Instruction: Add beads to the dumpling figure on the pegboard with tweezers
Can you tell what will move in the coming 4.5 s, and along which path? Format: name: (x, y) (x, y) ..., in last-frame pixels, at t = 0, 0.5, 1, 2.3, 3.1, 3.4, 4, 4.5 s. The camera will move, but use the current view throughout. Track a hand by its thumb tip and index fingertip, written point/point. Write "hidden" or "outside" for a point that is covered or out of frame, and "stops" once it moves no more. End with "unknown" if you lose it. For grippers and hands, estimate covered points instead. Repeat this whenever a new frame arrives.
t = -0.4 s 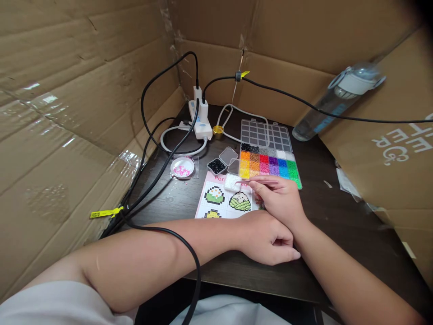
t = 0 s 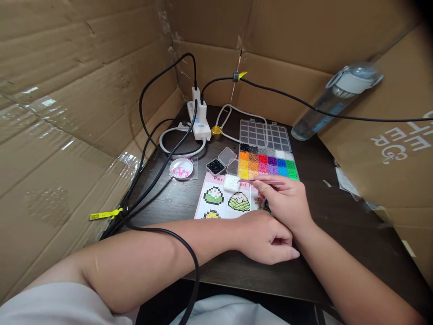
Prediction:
pink tweezers: (262, 181) (313, 195) (307, 193) (306, 193) (292, 204) stops
right hand: (254, 181)/(253, 180) (304, 194)/(302, 191) (297, 193)/(293, 190) (298, 191)/(295, 193) (281, 204)/(277, 203) stops

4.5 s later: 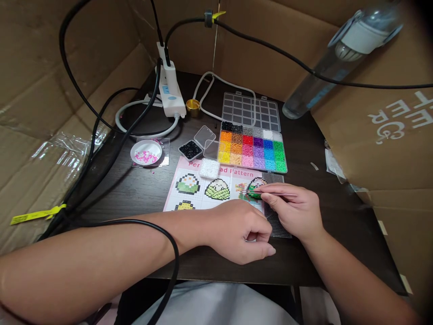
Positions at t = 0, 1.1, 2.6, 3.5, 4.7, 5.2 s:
pink tweezers: (272, 193) (294, 178) (289, 179) (246, 165) (235, 166) (256, 159)
right hand: (263, 192)/(257, 192) (285, 176)/(280, 176) (280, 178)/(275, 177) (235, 167)/(231, 167) (228, 166)/(224, 167) (247, 157)/(244, 157)

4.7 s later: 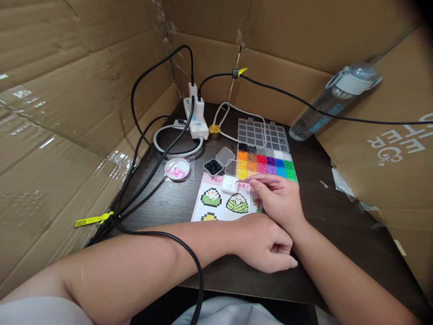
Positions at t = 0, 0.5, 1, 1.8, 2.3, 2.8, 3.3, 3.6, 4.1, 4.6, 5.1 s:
pink tweezers: (257, 181) (277, 175) (308, 193) (302, 194) (305, 190) (285, 179) (258, 182) (259, 183) (258, 182) (258, 183) (265, 183)
left hand: (295, 268)/(277, 260) (296, 267)/(275, 260) (297, 263)/(277, 258) (298, 259)/(280, 256) (298, 260)/(279, 255) (297, 264)/(277, 259) (295, 267)/(275, 260) stops
right hand: (251, 180)/(247, 181) (269, 173)/(266, 173) (296, 192)/(293, 190) (289, 191)/(286, 191) (296, 189)/(292, 187) (273, 180)/(270, 177) (250, 182)/(245, 182) (251, 183)/(247, 183) (250, 183)/(247, 183) (250, 183)/(246, 183) (254, 182)/(250, 182)

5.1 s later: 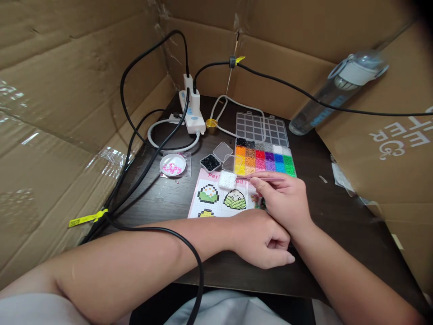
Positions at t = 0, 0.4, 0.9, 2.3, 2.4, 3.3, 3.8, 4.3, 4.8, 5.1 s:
pink tweezers: (262, 179) (315, 183) (302, 188) (260, 178) (259, 181) (257, 180) (312, 183) (302, 189) stops
right hand: (251, 178)/(247, 178) (302, 181)/(299, 179) (290, 187)/(286, 187) (252, 177)/(248, 176) (248, 180)/(244, 179) (249, 181)/(245, 182) (302, 180)/(300, 179) (289, 187)/(285, 186) stops

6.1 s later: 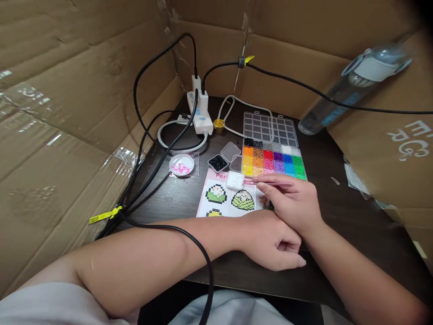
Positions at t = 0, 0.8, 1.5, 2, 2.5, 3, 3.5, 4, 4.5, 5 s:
pink tweezers: (266, 183) (263, 180) (315, 175) (320, 188) (311, 189) (309, 189) (313, 189) (293, 169) (265, 174) (263, 175)
left hand: (304, 266)/(282, 258) (303, 266)/(283, 257) (309, 258)/(286, 255) (298, 220)/(281, 229) (287, 196)/(273, 208) (289, 202)/(275, 213) (290, 204)/(276, 214) (295, 229)/(279, 235) (293, 234)/(279, 242) (293, 235)/(280, 242)
right hand: (258, 182)/(253, 181) (254, 180)/(248, 181) (299, 171)/(296, 172) (309, 185)/(303, 184) (300, 187)/(293, 186) (299, 187)/(292, 187) (303, 186)/(295, 186) (283, 169)/(279, 167) (256, 173)/(254, 174) (253, 174)/(251, 176)

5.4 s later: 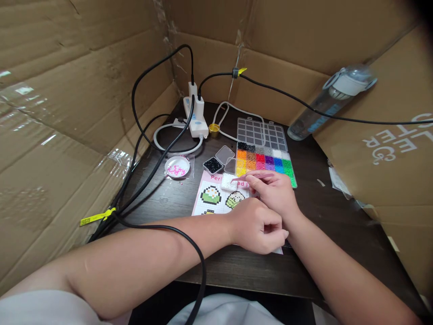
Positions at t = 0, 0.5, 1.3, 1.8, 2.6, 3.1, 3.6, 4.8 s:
pink tweezers: (256, 177) (289, 174) (301, 193) (303, 192) (299, 193) (314, 184) (262, 173) (259, 183)
left hand: (283, 232)/(272, 240) (284, 230)/(268, 236) (289, 226)/(272, 233) (286, 228)/(271, 233) (286, 228)/(271, 234) (286, 229)/(270, 235) (286, 235)/(270, 238) (285, 237)/(271, 242)
right hand: (245, 176)/(245, 179) (279, 171)/(276, 170) (290, 190)/(286, 190) (291, 190)/(286, 189) (290, 191)/(285, 190) (305, 181)/(303, 180) (251, 171)/(250, 171) (250, 184)/(244, 184)

